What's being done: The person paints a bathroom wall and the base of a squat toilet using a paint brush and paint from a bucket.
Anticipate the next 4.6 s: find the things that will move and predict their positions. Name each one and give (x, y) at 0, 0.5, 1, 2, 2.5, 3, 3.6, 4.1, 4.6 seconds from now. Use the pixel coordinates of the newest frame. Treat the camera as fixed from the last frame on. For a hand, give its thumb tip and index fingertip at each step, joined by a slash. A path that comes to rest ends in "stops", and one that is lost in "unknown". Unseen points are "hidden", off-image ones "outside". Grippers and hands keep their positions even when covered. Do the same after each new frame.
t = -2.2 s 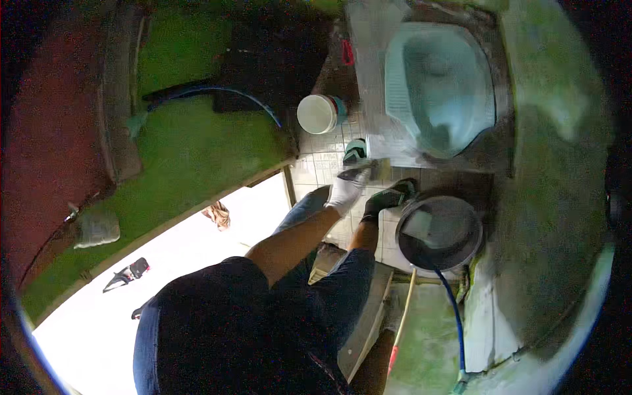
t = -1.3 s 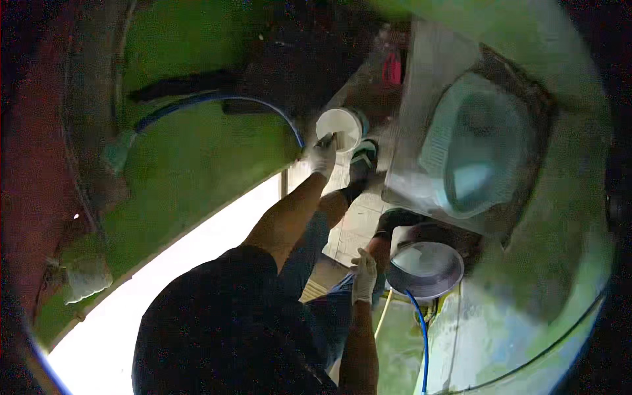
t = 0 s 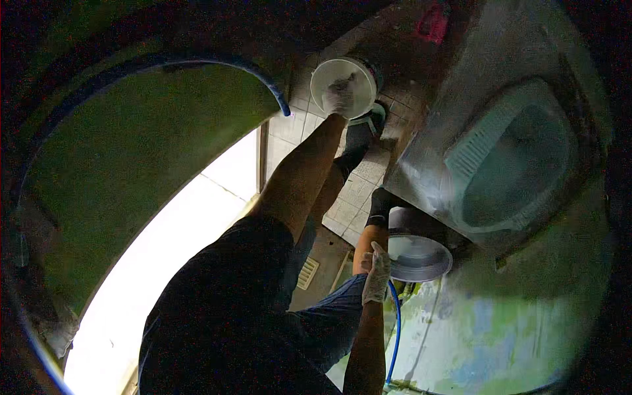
paint brush with purple handle: (348, 83) (330, 85) (320, 75) (299, 81) (309, 76) (310, 75) hidden hidden hidden
left hand: (347, 79)/(337, 79) (340, 84)/(335, 81) (323, 69)/(317, 63) (309, 89)/(305, 75) (309, 73)/(307, 72) (309, 71)/(308, 75) (432, 188)/(428, 176) (459, 275)/(457, 264) (375, 134)/(371, 128)
right hand: (371, 248)/(369, 239) (368, 244)/(361, 237) (357, 241)/(353, 240) (358, 245)/(352, 238) (361, 246)/(355, 241) (351, 247)/(350, 235) (350, 239)/(357, 227) (388, 246)/(386, 243) (379, 259)/(382, 249)

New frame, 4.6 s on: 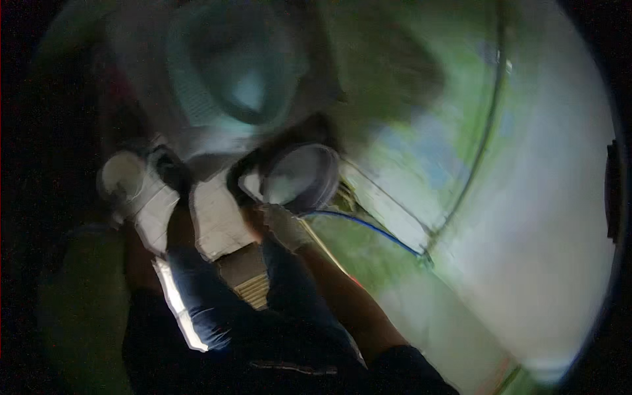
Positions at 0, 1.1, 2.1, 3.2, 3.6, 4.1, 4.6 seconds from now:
paint brush with purple handle: hidden (125, 209) outside outside (341, 85) outside (319, 66)
left hand: (175, 167)/(174, 165) (118, 218)/(119, 201) (213, 1)/outside outside (328, 73)/(325, 67) (314, 11)/(310, 7) (319, 71)/(327, 69)
right hand: (265, 218)/(262, 210) (282, 231)/(276, 226) (221, 179)/(218, 174) (217, 139)/(217, 140) (205, 161)/(206, 161) (202, 168)/(205, 167) (199, 157)/(198, 156)

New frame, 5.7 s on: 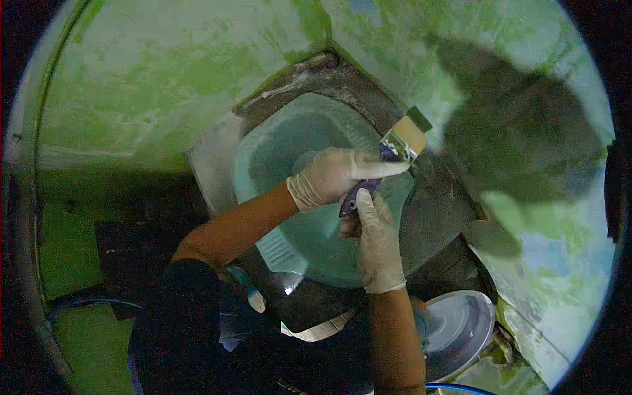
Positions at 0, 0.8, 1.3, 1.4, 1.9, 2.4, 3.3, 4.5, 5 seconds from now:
paint brush with purple handle: (391, 153) (309, 38) (416, 137) (398, 111) (469, 205) (460, 191) (450, 163) (328, 55) (380, 98)
left hand: (371, 176)/(400, 160) (327, 59)/(317, 59) (400, 138)/(396, 132) (383, 119)/(378, 113) (448, 205)/(447, 195) (442, 197)/(439, 192) (434, 169)/(428, 164) (321, 68)/(316, 69) (370, 109)/(368, 108)
right hand: (363, 191)/(350, 200) (317, 228)/(331, 228) (326, 241)/(340, 247) (323, 244)/(336, 249) (285, 296)/(288, 282) (284, 288)/(284, 284) (279, 295)/(281, 283) (288, 303)/(294, 302) (293, 303)/(307, 301)

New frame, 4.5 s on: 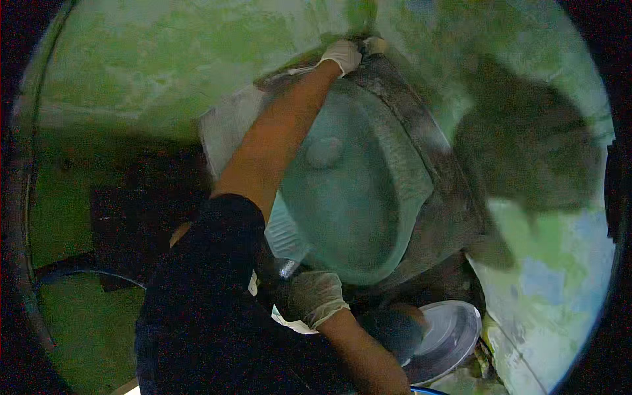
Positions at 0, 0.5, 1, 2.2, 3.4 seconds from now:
paint brush with purple handle: (366, 46) (413, 100) (446, 141) (390, 51) (215, 272)
left hand: (357, 57)/(352, 57) (402, 109)/(399, 107) (420, 133)/(421, 128) (383, 62)/(381, 55) (219, 290)/(224, 285)
right hand: (292, 291)/(297, 291) (297, 292)/(310, 291) (298, 289)/(304, 290) (289, 293)/(299, 289) (359, 372)/(358, 358)

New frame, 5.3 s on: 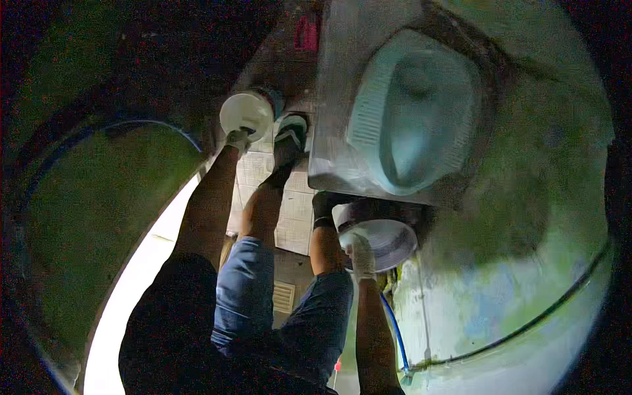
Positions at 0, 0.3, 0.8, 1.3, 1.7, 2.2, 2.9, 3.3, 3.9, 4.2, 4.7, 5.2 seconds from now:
paint brush with purple handle: (247, 130) (279, 142) (295, 144) (257, 130) (266, 131) (264, 142) (440, 73) (549, 86) (517, 79) (544, 80) (526, 79) (508, 79)
left hand: (249, 132)/(250, 131) (280, 154)/(280, 155) (293, 156)/(292, 155) (263, 141)/(261, 143) (263, 133)/(262, 137) (260, 151)/(263, 155) (421, 88)/(418, 77) (530, 80)/(543, 75) (508, 73)/(506, 67) (532, 70)/(531, 62) unknown
right hand: (350, 245)/(352, 235) (371, 251)/(368, 248) (379, 258)/(376, 256) (353, 245)/(360, 239) (365, 250)/(363, 241) (364, 251)/(369, 241) (351, 224)/(347, 217) (382, 224)/(384, 211) (386, 219)/(390, 208) (383, 222)/(386, 211) (391, 224)/(397, 215) (390, 224)/(394, 221)

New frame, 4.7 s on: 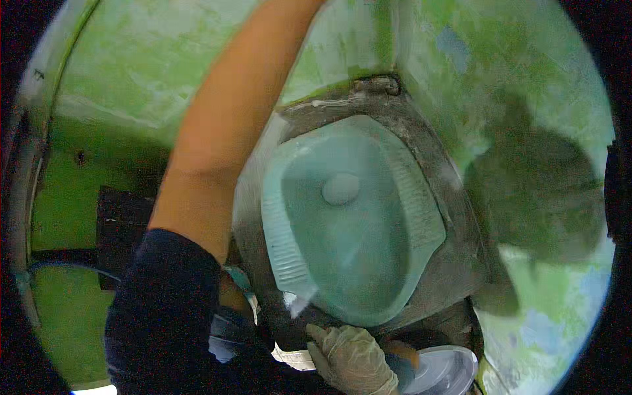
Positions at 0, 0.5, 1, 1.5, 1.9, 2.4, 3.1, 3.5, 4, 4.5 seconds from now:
paint brush with purple handle: (392, 62) (387, 85) (377, 61) (386, 58) (395, 82) (387, 75) (385, 26) (392, 75) (400, 78) (400, 73)
left hand: outside (370, 86)/(367, 84) (364, 59)/(364, 53) (374, 59)/(386, 55) (380, 83)/(376, 80) (375, 66)/(368, 64) (381, 40)/(374, 40) (373, 70)/(370, 68) (387, 81)/(384, 77) (385, 86)/(381, 85)
right hand: (314, 347)/(321, 333) (314, 348)/(327, 342) (312, 347)/(323, 346) (308, 353)/(320, 351) (307, 347)/(319, 350) (306, 346)/(322, 344) (315, 349)/(327, 350) stops

